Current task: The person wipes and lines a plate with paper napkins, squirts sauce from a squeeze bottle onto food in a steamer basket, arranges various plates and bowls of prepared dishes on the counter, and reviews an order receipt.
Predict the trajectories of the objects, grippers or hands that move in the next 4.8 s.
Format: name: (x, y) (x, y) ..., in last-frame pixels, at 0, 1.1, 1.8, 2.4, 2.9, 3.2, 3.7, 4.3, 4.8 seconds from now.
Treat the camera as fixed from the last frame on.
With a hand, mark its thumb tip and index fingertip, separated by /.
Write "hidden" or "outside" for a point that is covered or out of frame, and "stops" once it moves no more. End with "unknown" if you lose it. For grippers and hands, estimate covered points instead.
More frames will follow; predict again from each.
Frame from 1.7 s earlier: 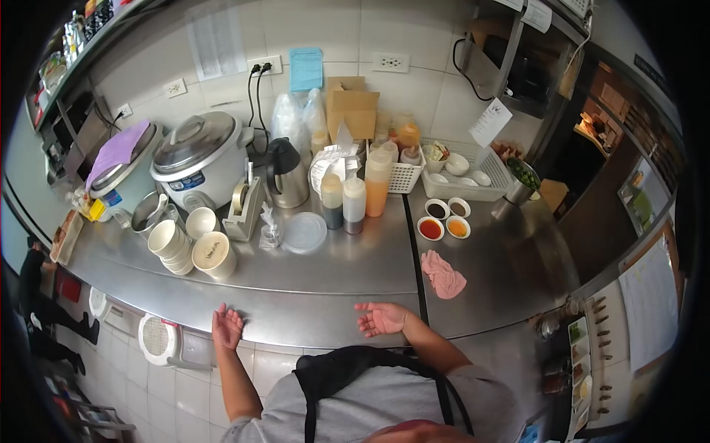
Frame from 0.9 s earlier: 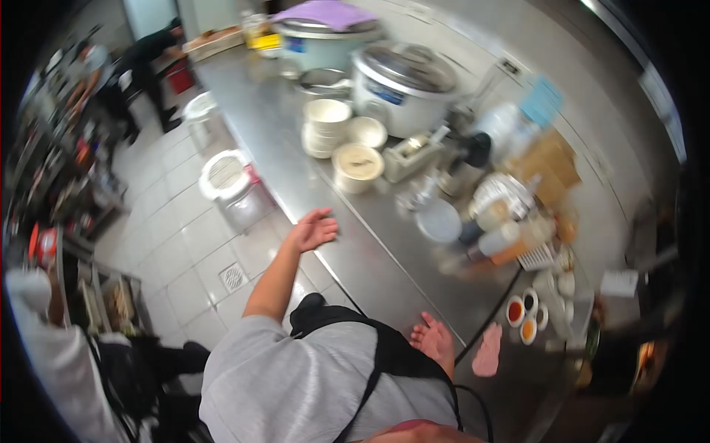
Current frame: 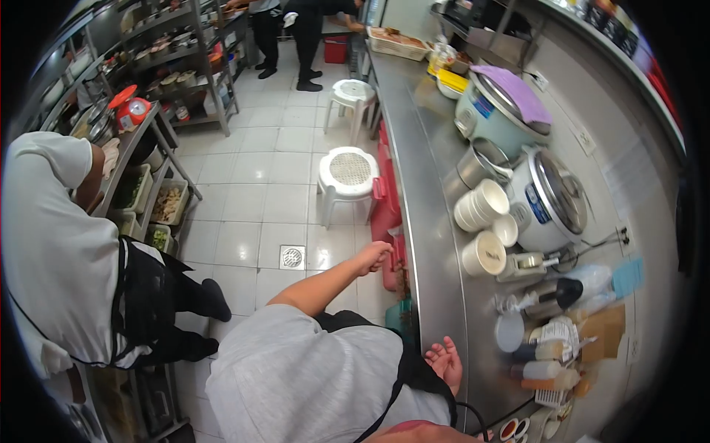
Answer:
left hand: (389, 247)/(391, 251) (245, 309)/(244, 309) (261, 360)/(259, 360) (261, 275)/(258, 274) (237, 267)/(233, 269) (250, 258)/(245, 261) (306, 214)/(301, 214) (341, 225)/(333, 224) (332, 215)/(326, 215)
right hand: (454, 349)/(447, 339) (402, 231)/(411, 214) (429, 260)/(437, 248) (431, 256)/(439, 249) (434, 252)/(442, 247) (433, 255)/(442, 250) (432, 254)/(443, 246) (434, 257)/(445, 254) (431, 254)/(436, 249)

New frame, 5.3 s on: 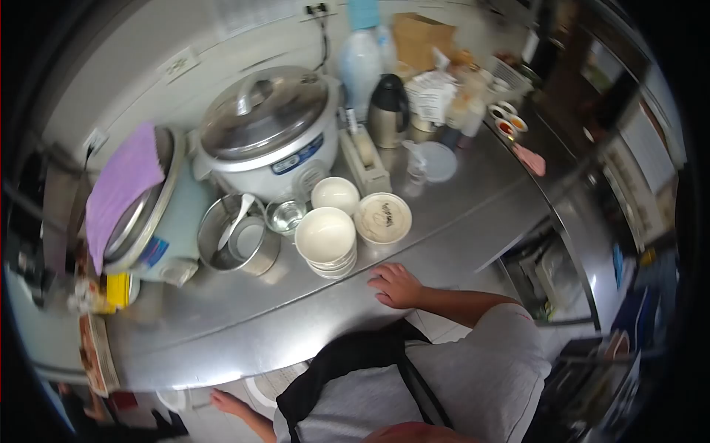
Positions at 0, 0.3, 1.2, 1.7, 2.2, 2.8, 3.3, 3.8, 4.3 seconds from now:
left hand: (211, 389)/(221, 394) (202, 311)/(207, 319) (258, 325)/(266, 325) (236, 315)/(248, 311) stops
right hand: (381, 297)/(372, 285) (374, 301)/(373, 287) (383, 285)/(386, 276) stops

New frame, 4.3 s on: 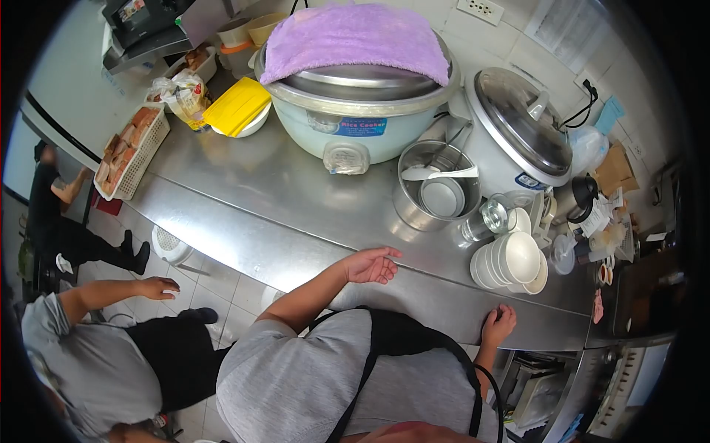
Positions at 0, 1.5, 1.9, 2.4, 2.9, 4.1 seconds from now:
left hand: (388, 248)/(400, 256) (389, 249)/(403, 256) (392, 248)/(406, 257) (395, 251)/(408, 260) (438, 293)/(440, 298) (563, 353)/(559, 354)
right hand: (496, 312)/(503, 307) (497, 314)/(505, 308) (498, 316)/(505, 311) (499, 318)/(506, 314) (499, 319)/(504, 315) (514, 395)/(511, 395)

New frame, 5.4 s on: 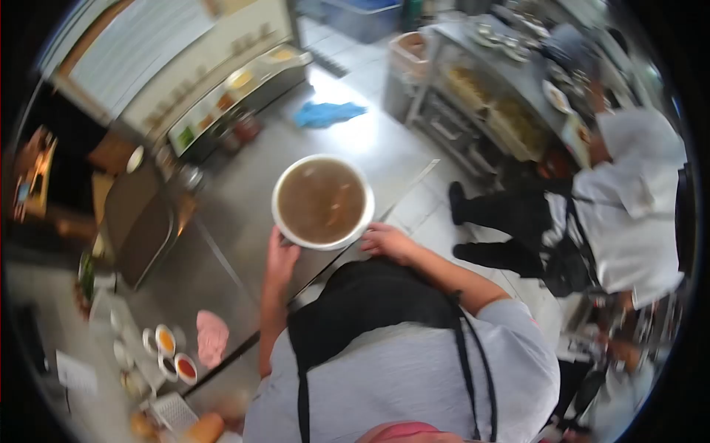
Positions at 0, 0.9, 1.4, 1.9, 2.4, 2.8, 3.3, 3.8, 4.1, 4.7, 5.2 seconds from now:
white bowl of brown soup: (323, 202) (325, 198) (312, 188) (284, 179) stops
white plate: hidden (363, 208) (350, 196) (321, 188) (308, 209) stops
left hand: (298, 246)/(280, 222) (329, 243)/(292, 215) (317, 231)/(286, 217) (276, 219)/(266, 213) (260, 216)/(272, 210) (300, 237)/(297, 230) (440, 262)/(441, 261) (367, 288)/(370, 288) (319, 306)/(321, 303) (292, 283)/(272, 277) (258, 206)/(252, 208)
right hand: (364, 235)/(359, 229) (374, 218)/(370, 207) (359, 218)/(354, 209) (326, 226)/(317, 219) (413, 243)/(406, 237) (482, 272)/(475, 264) (519, 301)/(512, 295) (480, 268)/(472, 267) (414, 224)/(403, 225) (304, 125)/(301, 131) (277, 132)/(283, 143)

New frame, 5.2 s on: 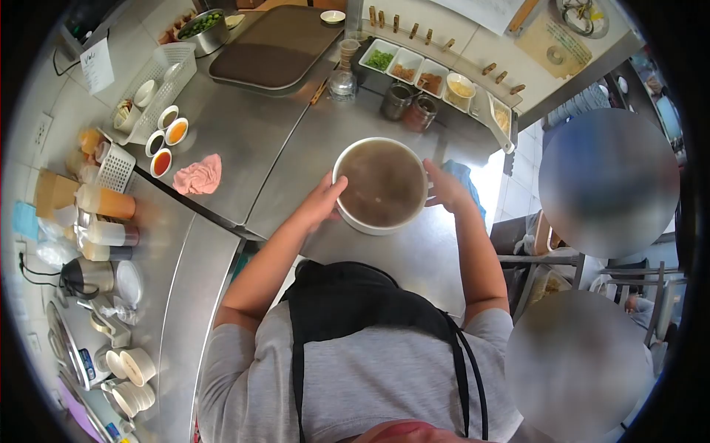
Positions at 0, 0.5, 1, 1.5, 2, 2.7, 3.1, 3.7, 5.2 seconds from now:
pink cloth: (199, 176) (199, 176) (199, 176) (199, 176) (199, 176) (199, 176) (199, 176) (199, 176) (317, 166)
blue cloth: (464, 184) (464, 184) (464, 184) (464, 184) (464, 184) (464, 184) (464, 184) (464, 184) (432, 190)
left hand: (347, 179)/(342, 169) (335, 217)/(328, 158) (340, 213)/(350, 154) (349, 210)/(357, 158) (330, 191)/(317, 152) (340, 207)/(330, 138) (344, 208)/(336, 138) (345, 207)/(331, 135) (321, 147)/(334, 147)
right hand: (428, 160)/(419, 167) (424, 214)/(429, 166) (413, 221)/(416, 161) (414, 220)/(418, 164) (423, 226)/(442, 182) (416, 223)/(430, 169) (410, 222)/(423, 161) (409, 220)/(425, 162) (447, 190)/(428, 178)

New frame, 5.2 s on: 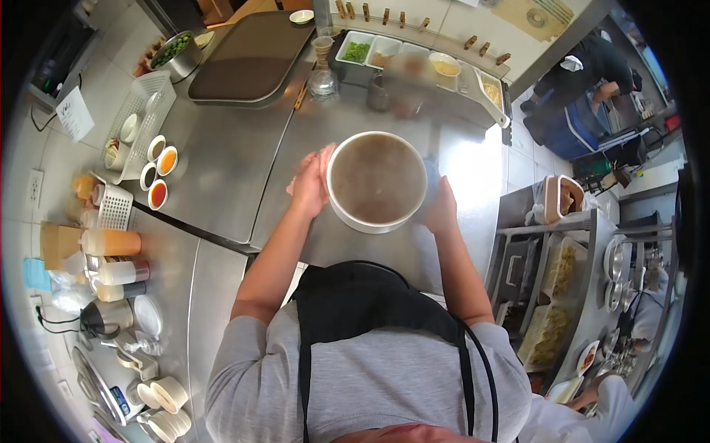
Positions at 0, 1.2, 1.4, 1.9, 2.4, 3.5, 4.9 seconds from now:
white bowl of brown soup: (376, 179) (368, 171) (369, 177) (368, 182) (368, 176) (367, 172) (360, 150)
pink cloth: (311, 172) (315, 175) (321, 209) (330, 226) (328, 222) (332, 219) (328, 206)
blue cloth: (432, 177) (421, 178) (423, 181) (421, 182) (422, 181) (420, 181) (412, 172)
left hand: (310, 154)/(324, 151) (292, 142)/(336, 146) (289, 156)/(336, 166) (276, 170)/(335, 182) (277, 160)/(336, 174) (279, 162)/(333, 164) (263, 139)/(330, 142)
right hand: (446, 176)/(426, 166) (443, 145)/(407, 147) (446, 144)/(408, 152) (449, 149)/(401, 156) (453, 140)/(402, 147) (444, 137)/(399, 144) (442, 107)/(389, 117)

